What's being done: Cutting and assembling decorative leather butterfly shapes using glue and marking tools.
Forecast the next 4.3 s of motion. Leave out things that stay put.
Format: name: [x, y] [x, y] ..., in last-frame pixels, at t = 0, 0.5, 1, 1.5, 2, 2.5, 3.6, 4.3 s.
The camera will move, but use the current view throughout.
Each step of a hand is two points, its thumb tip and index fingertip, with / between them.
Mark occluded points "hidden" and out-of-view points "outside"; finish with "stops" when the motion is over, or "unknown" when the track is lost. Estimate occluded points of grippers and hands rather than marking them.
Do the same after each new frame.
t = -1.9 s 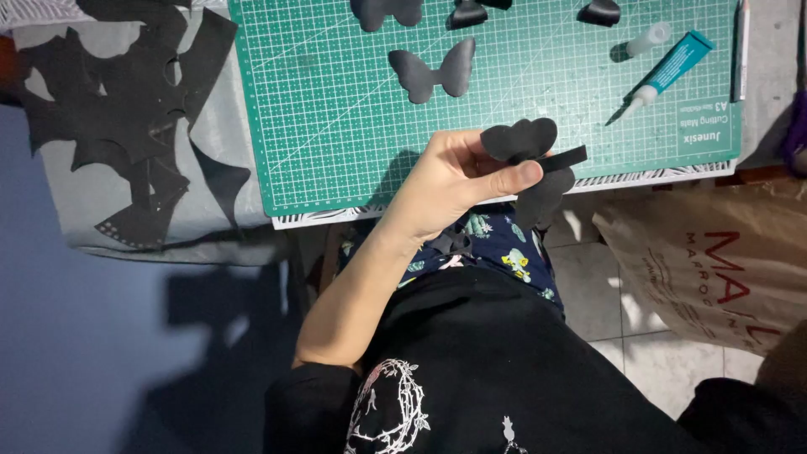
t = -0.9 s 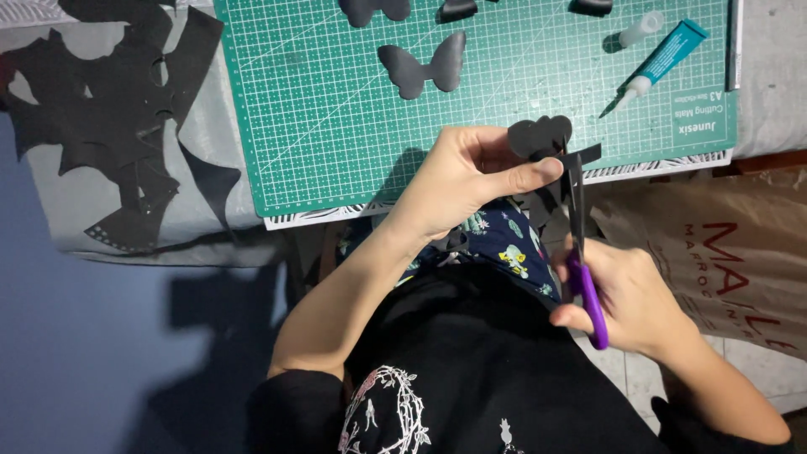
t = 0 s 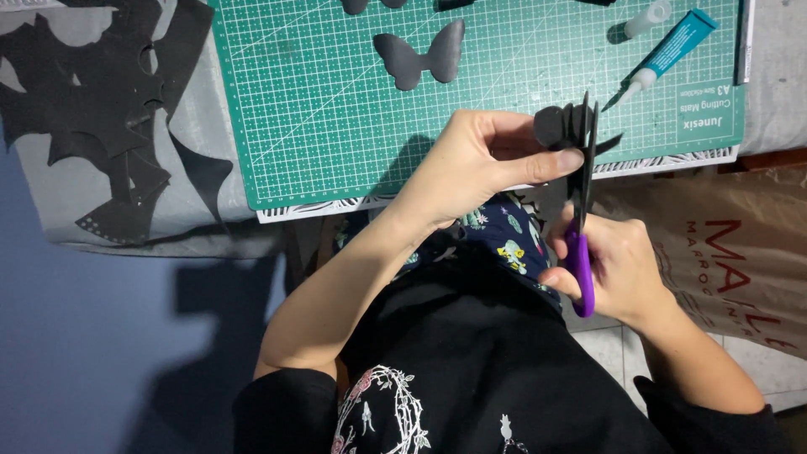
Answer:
black leather butterfly bow: [567, 141] [544, 151] [546, 162] [549, 161] [549, 163] [556, 169] [547, 217] [555, 237]
purple-handled scissors: [583, 212] [734, 165] outside stops
teal glue tube: [670, 52] [670, 52] [670, 52] [670, 52] [670, 52] [670, 52] [722, 37] [717, 173]
small black leather strip: [608, 145] [589, 54] stops
left hand: [565, 166]/[569, 162] [549, 167]/[559, 140] [551, 185]/[560, 149] [560, 194]/[565, 154] [556, 195]/[561, 153] [555, 198]/[563, 163] [548, 205]/[550, 208] [558, 222]/[560, 230]
right hand: [532, 277]/[559, 250] [658, 211]/[674, 192] [745, 159]/[767, 138] [565, 177]/[593, 160] [562, 164]/[598, 150] [579, 188]/[599, 158] [709, 49]/[745, 6] [798, 139]/[768, 126]

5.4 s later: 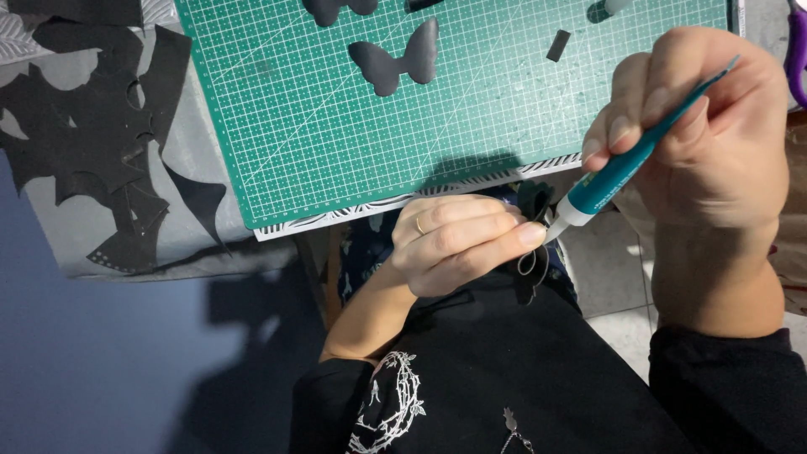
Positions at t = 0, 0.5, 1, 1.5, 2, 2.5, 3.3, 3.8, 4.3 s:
black leather butterfly bow: [533, 240] [535, 240] [537, 242] [538, 240] [538, 241] [540, 241] [540, 243] [511, 223] [497, 163]
teal glue tube: [630, 158] [634, 158] [637, 159] [639, 158] [640, 158] [641, 155] [652, 159] [699, 111] [706, 47]
left hand: [538, 229]/[537, 233] [539, 231]/[540, 236] [542, 230]/[543, 238] [543, 230]/[544, 237] [541, 230]/[544, 238] [542, 236]/[542, 241] [545, 237]/[544, 239] [520, 226]/[517, 206] [511, 175]/[501, 152]
right hand: [685, 118]/[656, 112] [676, 125]/[657, 114] [679, 129]/[655, 118] [680, 126]/[657, 115] [678, 124]/[656, 117] [683, 118]/[658, 113] [696, 113]/[674, 118] [762, 87]/[731, 52] [745, 34]/[723, 20]

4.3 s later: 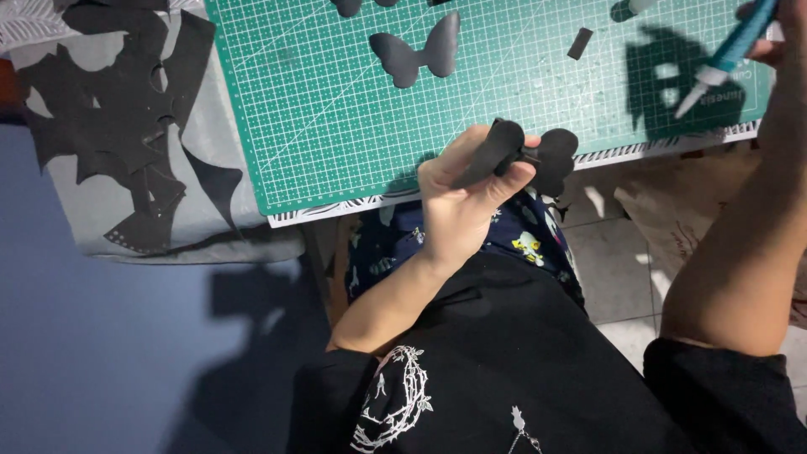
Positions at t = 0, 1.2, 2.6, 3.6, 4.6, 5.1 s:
black leather butterfly bow: [523, 156] [532, 159] [507, 152] [498, 160] [503, 177] [505, 178]
teal glue tube: [736, 48] [658, 24] stops
small black leather strip: [580, 43] [580, 43] [580, 43] [586, 57] [535, 181] [533, 182]
left hand: [537, 168]/[528, 145] [537, 184]/[531, 153] [508, 170]/[511, 154] [501, 180]/[505, 164] [517, 192]/[501, 158] [520, 194]/[506, 162]
right hand: [778, 36]/[754, 22] [558, 176]/[582, 151] [663, 39]/[677, 9] [602, 54]/[612, 38] [546, 193]/[600, 191] [539, 186]/[621, 249]

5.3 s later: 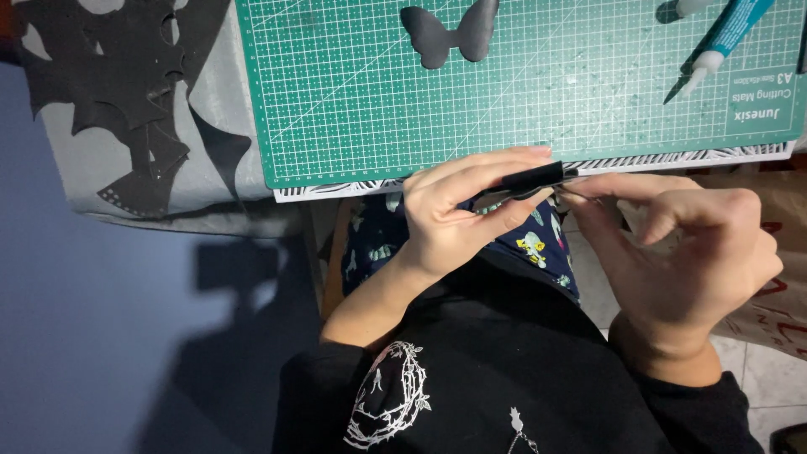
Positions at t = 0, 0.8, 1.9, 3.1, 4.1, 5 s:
small black leather strip: [565, 189] [569, 193] [570, 193] [628, 203] [575, 191] [570, 200]
right hand: [574, 192]/[653, 248] [578, 200]/[652, 263] [574, 199]/[639, 228] [616, 205]/[668, 203] [567, 195]/[670, 212] [581, 217]/[653, 295]

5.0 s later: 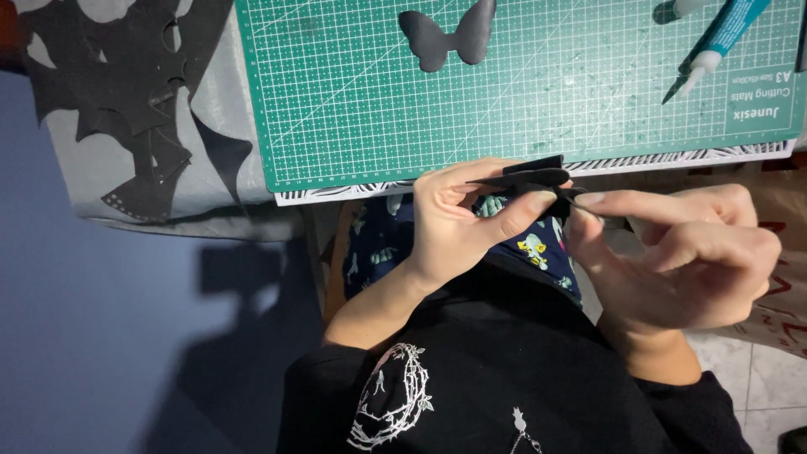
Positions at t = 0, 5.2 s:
black leather butterfly bow: [535, 182] [480, 178]
left hand: [548, 205]/[548, 176] [491, 186]/[489, 173]

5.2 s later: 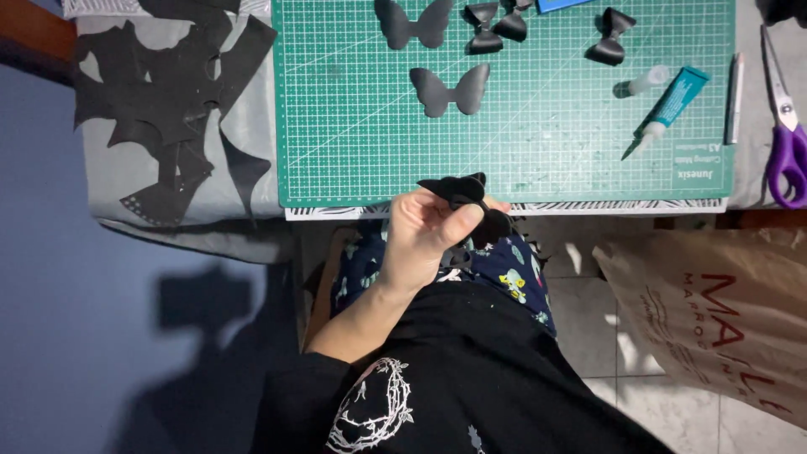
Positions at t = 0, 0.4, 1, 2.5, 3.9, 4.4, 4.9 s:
black leather butterfly bow: [469, 204] [466, 210] [433, 202] [441, 153] [442, 162] stops
left hand: [478, 211]/[477, 201] [475, 215]/[477, 213] [439, 210]/[445, 202] [455, 157]/[455, 155] [455, 163]/[456, 158] stops

